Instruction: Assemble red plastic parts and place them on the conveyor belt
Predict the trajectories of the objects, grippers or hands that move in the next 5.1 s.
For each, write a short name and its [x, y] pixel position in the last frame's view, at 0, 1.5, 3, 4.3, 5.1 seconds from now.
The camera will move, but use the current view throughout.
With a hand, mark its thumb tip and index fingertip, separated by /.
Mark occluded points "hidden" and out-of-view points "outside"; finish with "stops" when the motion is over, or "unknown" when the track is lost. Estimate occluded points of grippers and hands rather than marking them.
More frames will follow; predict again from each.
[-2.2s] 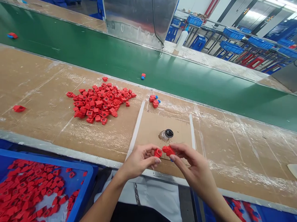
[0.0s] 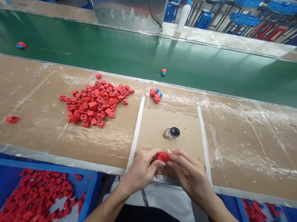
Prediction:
red square plastic cap: [125, 102] [124, 102] [166, 150] [168, 152] [165, 152]
red plastic part with blue tip: [164, 72] [164, 72] [182, 133] [184, 128] [177, 149]
left hand: [165, 161]/[167, 167] [125, 103]/[122, 106] [167, 155]/[169, 156] [169, 159]/[173, 158] [172, 157]/[173, 153]
right hand: [172, 162]/[165, 159] [253, 101]/[241, 101] [186, 135]/[180, 132] [189, 132]/[182, 128] [182, 155]/[175, 148]

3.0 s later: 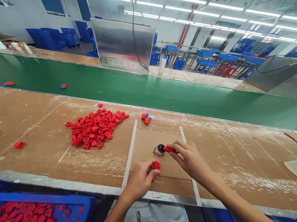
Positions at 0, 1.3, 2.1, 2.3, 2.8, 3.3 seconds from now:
red square plastic cap: [157, 165] [158, 167] [156, 167] [156, 167] [156, 170] [156, 172]
red plastic part with blue tip: [169, 149] [169, 145] [166, 163] [166, 165] [164, 169] [161, 172]
left hand: [158, 170]/[160, 171] [160, 173]/[163, 172] [161, 170]/[163, 168] [162, 170]/[164, 167] [160, 172]/[163, 172] [158, 174]/[162, 178]
right hand: [170, 150]/[166, 148] [171, 147]/[166, 144] [168, 167]/[162, 161] [167, 168]/[162, 163] [166, 172]/[159, 168] [165, 174]/[159, 174]

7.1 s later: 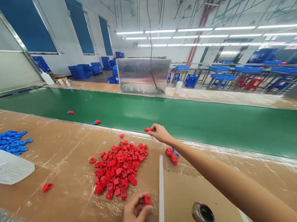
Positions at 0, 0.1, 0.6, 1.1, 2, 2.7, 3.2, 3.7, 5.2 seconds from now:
red square plastic cap: [148, 200] [148, 195] [186, 212] outside outside outside outside outside outside
red plastic part with blue tip: [148, 130] [171, 142] outside outside outside outside outside outside outside
left hand: [151, 203]/[148, 194] [153, 202]/[149, 192] outside/[187, 205] outside outside outside outside outside outside
right hand: [149, 131]/[150, 130] [166, 140]/[165, 137] outside outside/[232, 218] outside/[220, 216] outside/[222, 217] outside/[230, 213] outside outside

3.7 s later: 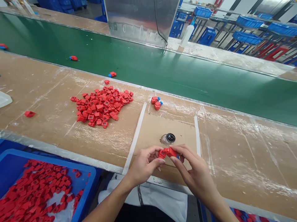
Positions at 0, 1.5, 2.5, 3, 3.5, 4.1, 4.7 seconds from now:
red plastic part with blue tip: [171, 152] [173, 158] [169, 163] hidden hidden hidden hidden
red plastic part with blue tip: [112, 75] [112, 75] [112, 75] [112, 75] [112, 75] [154, 84] [222, 98]
left hand: [166, 160]/[168, 154] [168, 163]/[169, 161] [164, 167]/[164, 161] [134, 92]/[131, 87] [124, 95]/[124, 95] [97, 106]/[95, 109] [127, 135]/[134, 135]
right hand: [173, 157]/[169, 150] [173, 161]/[170, 157] [172, 166]/[167, 165] unknown

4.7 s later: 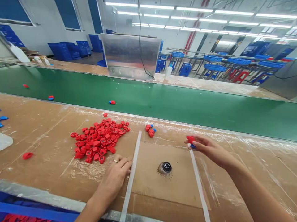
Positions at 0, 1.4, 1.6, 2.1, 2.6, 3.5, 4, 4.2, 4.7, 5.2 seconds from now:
red square plastic cap: hidden [156, 180] [156, 180] [157, 184] [159, 187] [164, 192] [165, 195] [165, 196] [163, 199] [166, 196]
red plastic part with blue tip: [191, 141] [171, 173] [169, 174] [165, 177] [161, 176] [164, 193] [164, 199] [164, 201] [162, 201] [173, 199]
left hand: [127, 169]/[134, 168] [160, 186]/[155, 175] [160, 186]/[157, 176] [160, 188]/[159, 181] [163, 192]/[161, 185] [165, 199]/[167, 189] [167, 201]/[170, 191] [167, 202]/[170, 195] [166, 202]/[169, 202] [171, 203]/[172, 197]
right hand: [190, 140]/[185, 137] [177, 172]/[172, 168] [176, 173]/[172, 169] [175, 174]/[171, 171] [176, 171]/[173, 166] [178, 192]/[172, 183] [176, 198]/[170, 191] [176, 201]/[169, 195] [172, 205]/[163, 200] [177, 202]/[173, 195]

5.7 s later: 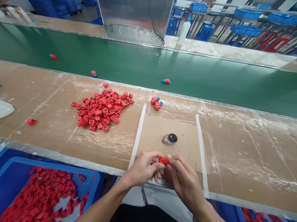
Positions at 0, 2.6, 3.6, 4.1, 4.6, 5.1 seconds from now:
red plastic part with blue tip: [166, 81] hidden [193, 140] [180, 140] [178, 140] [177, 142]
right hand: [171, 166]/[163, 163] [187, 84]/[190, 84] [193, 142]/[185, 133] [180, 140]/[176, 137] [178, 140]/[176, 139] [178, 143]/[176, 141]

